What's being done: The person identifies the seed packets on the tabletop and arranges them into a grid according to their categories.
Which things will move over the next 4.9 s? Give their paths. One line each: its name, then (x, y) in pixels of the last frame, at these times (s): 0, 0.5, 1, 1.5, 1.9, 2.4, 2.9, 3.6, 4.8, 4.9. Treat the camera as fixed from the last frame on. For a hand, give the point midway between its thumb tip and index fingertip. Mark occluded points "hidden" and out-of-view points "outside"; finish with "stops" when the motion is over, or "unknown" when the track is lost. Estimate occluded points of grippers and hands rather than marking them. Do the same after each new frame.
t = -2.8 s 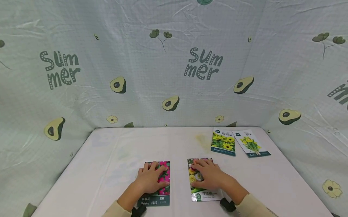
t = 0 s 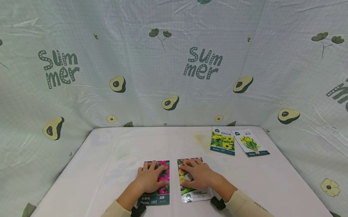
right hand: (178, 175) (178, 175) (178, 176) (178, 174) (179, 170) (189, 159) (201, 147) (210, 139) (213, 134) (214, 135)

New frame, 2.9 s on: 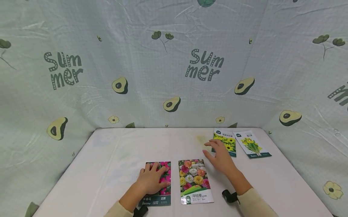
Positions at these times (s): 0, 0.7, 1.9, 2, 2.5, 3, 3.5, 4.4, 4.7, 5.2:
right hand: (202, 148) (211, 140) (215, 136) (215, 136) (215, 137) (214, 138) stops

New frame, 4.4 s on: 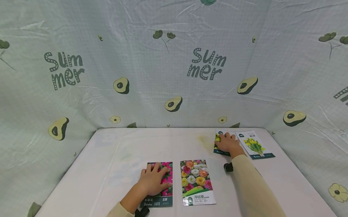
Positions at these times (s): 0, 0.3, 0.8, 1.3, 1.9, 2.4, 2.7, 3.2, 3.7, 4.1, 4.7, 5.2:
seed packet with yellow daisies: (226, 143) (226, 143) (225, 143) (224, 144) (224, 143) (222, 144) (221, 144) (219, 143) (217, 143) stops

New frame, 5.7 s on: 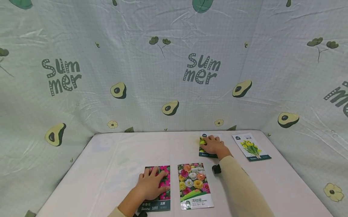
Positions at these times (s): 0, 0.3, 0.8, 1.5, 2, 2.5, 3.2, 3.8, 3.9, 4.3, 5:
seed packet with yellow daisies: (210, 146) (209, 146) (206, 146) (203, 146) (201, 146) (199, 146) (196, 146) (194, 146) (193, 145) (192, 146) (188, 146)

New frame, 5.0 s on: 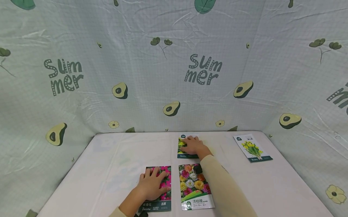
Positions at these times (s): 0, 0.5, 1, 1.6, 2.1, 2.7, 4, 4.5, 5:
seed packet with yellow daisies: (189, 146) (186, 147) (183, 147) (181, 147) (178, 147) (175, 147) (169, 148) (167, 148) (164, 149)
right hand: (179, 144) (176, 144) (173, 145) (171, 145) (168, 146) (166, 146) (159, 147) (157, 147) (155, 147)

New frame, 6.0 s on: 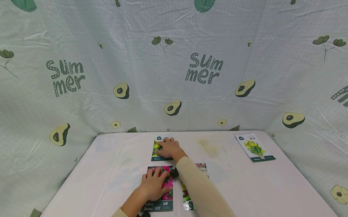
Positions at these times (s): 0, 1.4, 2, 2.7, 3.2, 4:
right hand: (155, 147) (153, 147) (154, 147) (157, 143) (172, 136) (208, 137)

